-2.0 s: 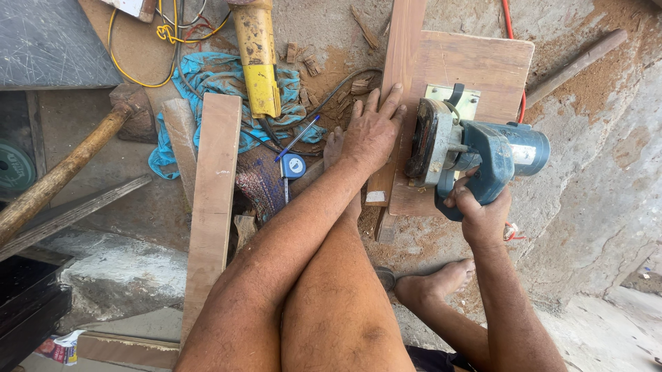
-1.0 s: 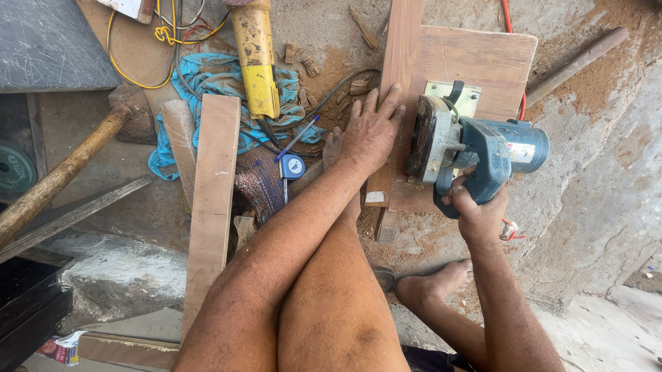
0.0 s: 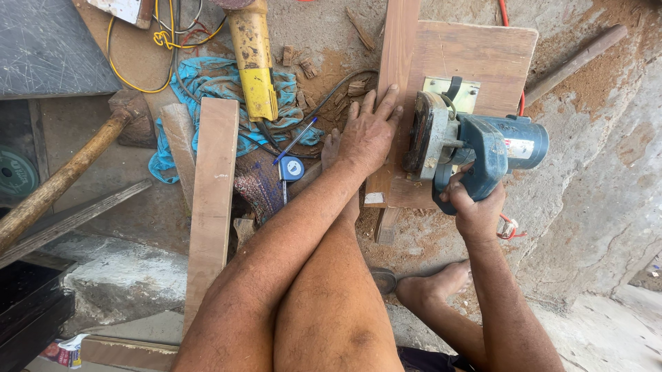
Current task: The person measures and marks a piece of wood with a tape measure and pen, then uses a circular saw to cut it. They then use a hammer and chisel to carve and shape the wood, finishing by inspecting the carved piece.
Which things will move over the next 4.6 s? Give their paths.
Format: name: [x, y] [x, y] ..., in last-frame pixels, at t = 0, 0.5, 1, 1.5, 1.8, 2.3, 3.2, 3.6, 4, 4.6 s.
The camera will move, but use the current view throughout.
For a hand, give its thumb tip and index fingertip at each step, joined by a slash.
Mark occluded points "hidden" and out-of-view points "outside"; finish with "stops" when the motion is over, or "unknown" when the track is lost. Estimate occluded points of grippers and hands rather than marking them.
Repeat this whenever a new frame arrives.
blue circular saw with plywood base: [465, 128] [465, 125] [465, 122] [465, 114] [467, 106] [470, 94] [483, 68] [534, 127] [579, 167] [576, 214]
long wooden strip with white sticker: [396, 62] [396, 62] [396, 61] [397, 63] [396, 63] [396, 69] [399, 61] [410, 49] [422, 38] [437, 56]
left hand: [380, 138]/[398, 111] [379, 143]/[397, 113] [381, 154]/[398, 114] [382, 155]/[395, 117] [381, 152]/[396, 119] [383, 144]/[398, 120] [379, 144]/[393, 123] [377, 157]/[396, 120] [386, 179]/[392, 121] [384, 142]/[387, 103]
right hand: [456, 185]/[463, 170] [455, 181]/[463, 168] [457, 178]/[465, 164] [459, 170]/[467, 154] [459, 160]/[468, 146] [465, 144]/[474, 130] [470, 114]/[483, 95] [560, 174]/[576, 139] [623, 232]/[623, 211] [566, 278]/[555, 254]

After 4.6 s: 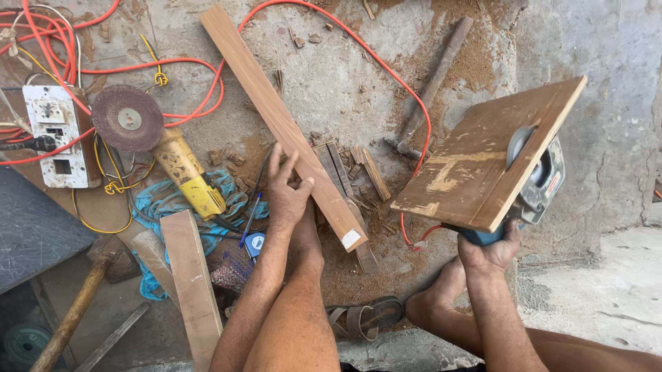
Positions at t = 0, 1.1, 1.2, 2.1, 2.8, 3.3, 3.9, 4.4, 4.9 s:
blue circular saw with plywood base: [496, 163] [476, 203] [475, 199] stops
long wooden strip with white sticker: [279, 124] [204, 149] stops
curved wooden workpiece with saw cuts: [343, 191] [349, 204] [346, 200] [343, 236] [320, 254] [339, 245] [355, 246] [364, 250] [360, 257]
left hand: [310, 183]/[296, 153] [322, 172]/[306, 153] [323, 169]/[306, 150] [315, 237]/[316, 203] [292, 255]/[308, 225] [329, 255]/[335, 215] [351, 272]/[357, 232] [350, 281]/[358, 237] [340, 288]/[341, 258]
right hand: [516, 221]/[501, 203] [445, 222]/[439, 222] [443, 221]/[436, 221] [366, 276]/[378, 246] [347, 283]/[346, 263] [346, 286]/[356, 246] [356, 270]/[362, 237] [355, 277]/[360, 245] [357, 285]/[356, 251]

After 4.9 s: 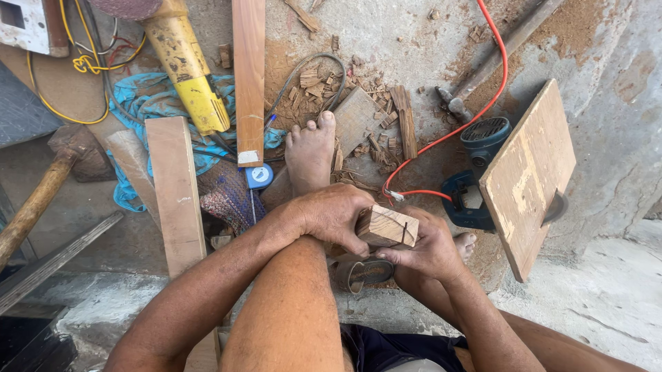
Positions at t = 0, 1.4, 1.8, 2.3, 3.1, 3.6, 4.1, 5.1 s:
curved wooden workpiece with saw cuts: [389, 227] [385, 204] [389, 203] [395, 185] [385, 163] [395, 165] [406, 157] [399, 176]
adze with long wooden handle: [31, 212] [31, 212] [31, 212] [31, 212] outside [14, 185] [281, 153] [292, 200]
left hand: [361, 257]/[368, 224] [353, 165]/[362, 129] [359, 163]/[370, 143] [369, 172]/[365, 160] [330, 114]/[321, 117] [325, 136]/[328, 123] [303, 148]/[299, 128] [310, 260]/[299, 190]
right hand: [379, 259]/[387, 220] [388, 227]/[398, 193] [397, 220]/[393, 191] [387, 213]/[409, 177] [380, 187]/[403, 157] [386, 187]/[411, 156] [401, 184]/[422, 153] [396, 196]/[407, 161]

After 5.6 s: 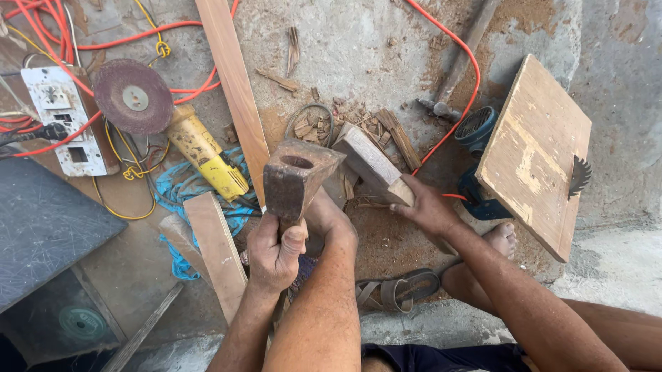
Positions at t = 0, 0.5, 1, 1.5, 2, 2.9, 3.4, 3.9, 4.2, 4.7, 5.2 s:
curved wooden workpiece with saw cuts: [393, 184] [394, 172] [398, 174] [389, 172] [390, 175] [390, 174] [386, 170] [382, 169] [388, 173] [386, 171] [383, 179]
adze with long wooden handle: [292, 212] [311, 194] [323, 200] [290, 206] [363, 198] [370, 188] [364, 183] [368, 179] [384, 185] [370, 214] [353, 188]
left hand: [298, 234]/[297, 219] [322, 195]/[312, 165] [314, 238]/[306, 198] [299, 220]/[294, 192] [325, 214]/[314, 185] [348, 195]/[331, 168] [338, 187]/[324, 163] [344, 185]/[332, 159] [348, 188]/[333, 164] [322, 215]/[315, 195] [323, 183]/[309, 163]
right hand: [390, 210]/[401, 174] [398, 194]/[403, 158] [400, 194]/[405, 159] [400, 197]/[402, 162] [399, 196]/[399, 162] [397, 194]/[398, 161] [399, 195]/[399, 162] [391, 197]/[396, 162] [398, 191]/[398, 166] [395, 194]/[398, 163] [396, 199]/[397, 168]

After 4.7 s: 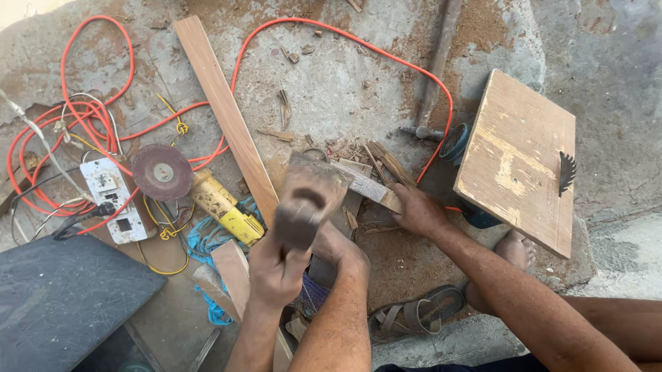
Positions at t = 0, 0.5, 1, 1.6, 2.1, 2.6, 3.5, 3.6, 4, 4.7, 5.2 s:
curved wooden workpiece with saw cuts: [381, 194] [380, 202] [379, 195] [381, 197] [380, 199] [398, 217] [363, 246] [365, 252] [368, 271] [381, 280] [357, 256]
adze with long wooden handle: [298, 227] [307, 211] [315, 213] [322, 219] [309, 207] [285, 180] [316, 136] stops
left hand: [309, 239]/[304, 223] [312, 212]/[303, 197] [325, 219]/[313, 198] [331, 224]/[316, 201] [315, 208]/[300, 190] [296, 130]/[297, 125] [372, 270]/[359, 234] [373, 277]/[363, 238] [377, 298]/[367, 248] [380, 297]/[378, 257] [369, 273]/[356, 227]
right hand: [392, 213]/[391, 185] [395, 219]/[391, 190] [394, 217]/[390, 189] [394, 217]/[390, 190] [396, 218]/[390, 188] [398, 243]/[391, 217] [370, 266]/[378, 223] [374, 271]/[380, 230] [379, 293]/[393, 251] [387, 297]/[391, 253] [371, 276]/[364, 246]

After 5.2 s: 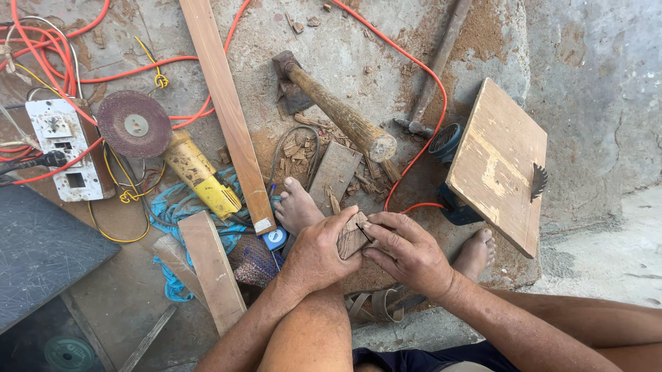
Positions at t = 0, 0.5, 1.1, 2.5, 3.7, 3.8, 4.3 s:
curved wooden workpiece with saw cuts: [354, 236] [355, 243] [344, 219] [350, 178] stops
adze with long wooden handle: [329, 103] [329, 103] [329, 103] [264, 143] [279, 160] stops
left hand: [362, 253]/[354, 206] [367, 261]/[366, 207] [344, 225]/[332, 176] [269, 170]/[255, 101] [288, 170]/[274, 159] stops
right hand: [367, 256]/[367, 225] [366, 259]/[371, 239] [372, 235]/[375, 176] [377, 216]/[381, 186] stops

